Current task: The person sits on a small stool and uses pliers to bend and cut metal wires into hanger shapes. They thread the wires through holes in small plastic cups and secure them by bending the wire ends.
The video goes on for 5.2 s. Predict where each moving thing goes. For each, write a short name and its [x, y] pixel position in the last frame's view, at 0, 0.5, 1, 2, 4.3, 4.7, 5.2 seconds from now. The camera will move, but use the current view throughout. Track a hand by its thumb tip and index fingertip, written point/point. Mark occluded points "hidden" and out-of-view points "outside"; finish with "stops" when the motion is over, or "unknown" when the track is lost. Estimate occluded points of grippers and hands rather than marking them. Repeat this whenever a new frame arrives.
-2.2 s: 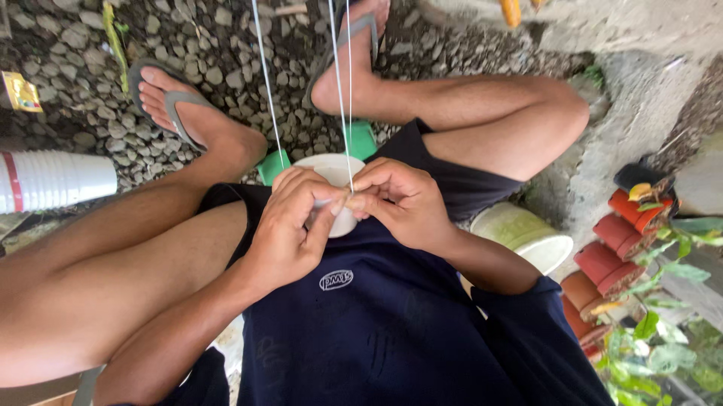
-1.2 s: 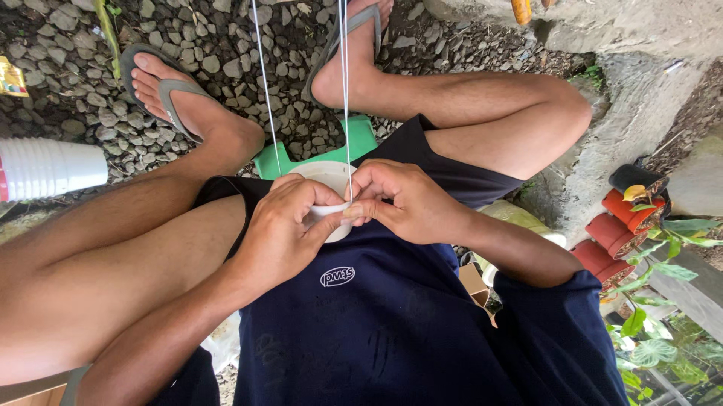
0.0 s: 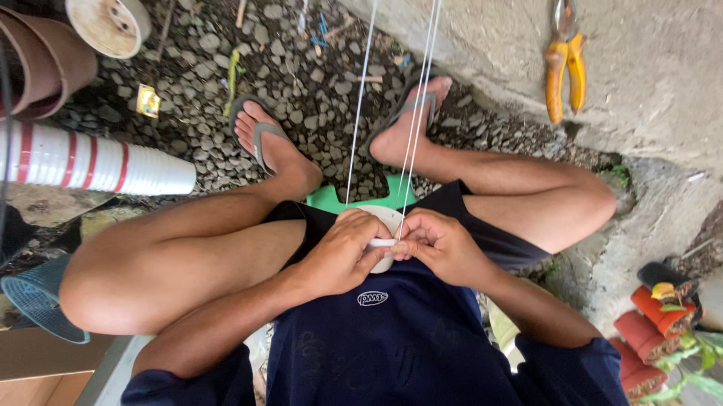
small white plastic cup: [376, 235] [377, 242] [377, 236] [378, 244] [339, 212] [368, 217] [339, 200]
three-pronged wire hanger: [416, 113] [417, 93] [421, 88] [420, 80] [350, 129] [383, 151] [329, 68]
left hand: [387, 255]/[383, 241] [398, 281]/[382, 251] [403, 262]/[383, 245] [396, 259]/[388, 244] [382, 199]/[384, 189] [395, 217]/[400, 200] [352, 214]/[354, 198]

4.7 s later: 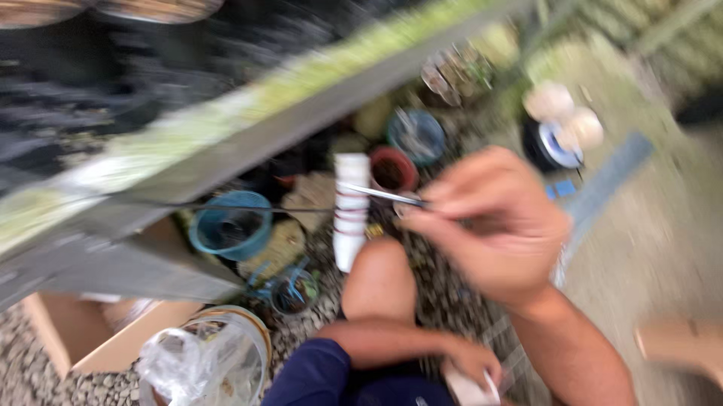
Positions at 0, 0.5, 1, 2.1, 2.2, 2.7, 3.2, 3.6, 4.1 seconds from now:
small white plastic cup: [470, 385] [497, 355] [512, 393] [482, 388] [481, 386] [484, 384] [486, 383] [485, 384] [479, 384]
three-pronged wire hanger: [517, 359] [548, 304] [553, 355] [522, 357] [521, 354] [523, 353] [524, 351] [525, 353] [520, 350]
small thin metal tool: [395, 197] [541, 359] outside outside outside outside outside outside [471, 405]
left hand: [493, 401]/[499, 396] [498, 368]/[505, 362] outside/[513, 404] outside/[489, 405] [475, 405]/[489, 404] [475, 403]/[492, 401] [478, 402]/[493, 401] [479, 402]/[494, 400] [469, 400]/[486, 401]
right hand: [433, 222]/[456, 219] [541, 374]/[530, 368] outside outside outside outside outside outside outside

